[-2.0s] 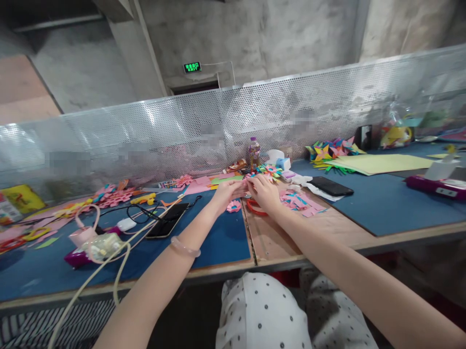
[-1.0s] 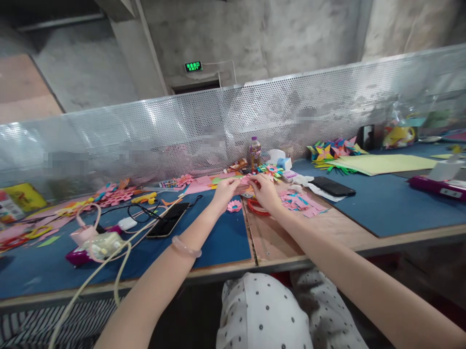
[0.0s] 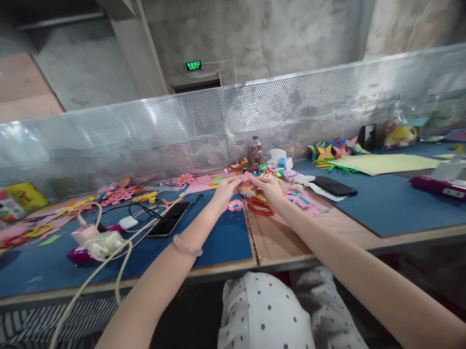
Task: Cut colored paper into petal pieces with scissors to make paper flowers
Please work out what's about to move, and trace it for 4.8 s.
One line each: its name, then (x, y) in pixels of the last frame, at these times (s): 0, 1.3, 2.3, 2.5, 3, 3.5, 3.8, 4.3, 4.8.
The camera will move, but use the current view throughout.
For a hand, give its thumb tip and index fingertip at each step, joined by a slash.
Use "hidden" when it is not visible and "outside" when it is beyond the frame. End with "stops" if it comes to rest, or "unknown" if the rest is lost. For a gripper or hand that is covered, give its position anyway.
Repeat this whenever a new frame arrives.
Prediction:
left hand: (243, 178)/(247, 177) (243, 181)/(247, 181) (245, 181)/(249, 181) (246, 181)/(250, 183) (245, 181)/(249, 181) (244, 180)/(249, 181) (244, 180)/(249, 181) (245, 180)/(249, 181) (248, 186)/(252, 184)

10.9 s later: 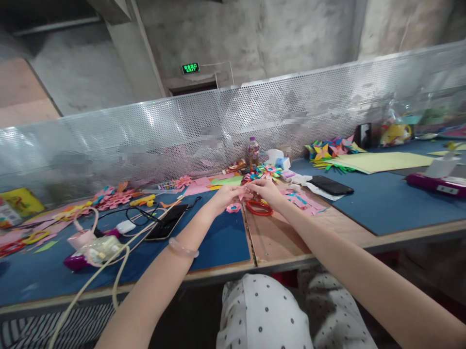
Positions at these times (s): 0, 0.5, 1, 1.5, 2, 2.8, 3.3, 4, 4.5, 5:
left hand: (248, 189)/(246, 197) (246, 190)/(249, 193) (248, 190)/(251, 187) (246, 185)/(251, 185) (246, 185)/(248, 185) (243, 184)/(242, 179) stops

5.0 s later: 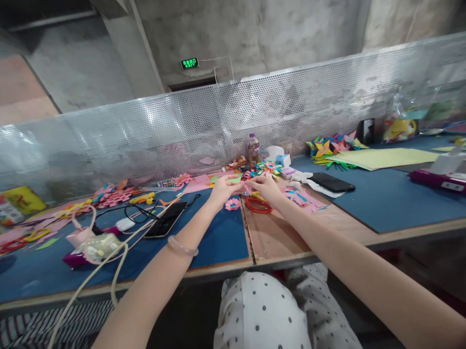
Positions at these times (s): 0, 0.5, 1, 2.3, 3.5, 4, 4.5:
right hand: (247, 182)/(247, 186) (246, 184)/(247, 191) (245, 189)/(248, 195) (245, 197)/(244, 197) (243, 198)/(243, 197) (244, 199)/(249, 197) (244, 193)/(246, 198)

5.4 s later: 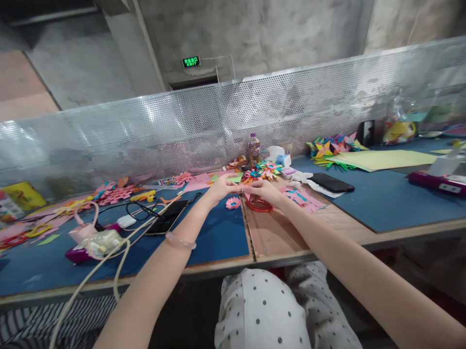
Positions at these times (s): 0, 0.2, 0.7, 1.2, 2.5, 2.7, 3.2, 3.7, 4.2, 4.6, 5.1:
left hand: (245, 188)/(242, 175) (245, 189)/(241, 175) (242, 181)/(244, 187) unknown
right hand: (246, 189)/(247, 195) (246, 188)/(246, 190) (245, 189)/(246, 192) (242, 193)/(241, 193) (242, 188)/(242, 190) (243, 186)/(243, 188) (244, 186)/(244, 189) (245, 186)/(244, 188) (243, 186)/(243, 185) (245, 183)/(246, 184) (247, 182)/(246, 183)

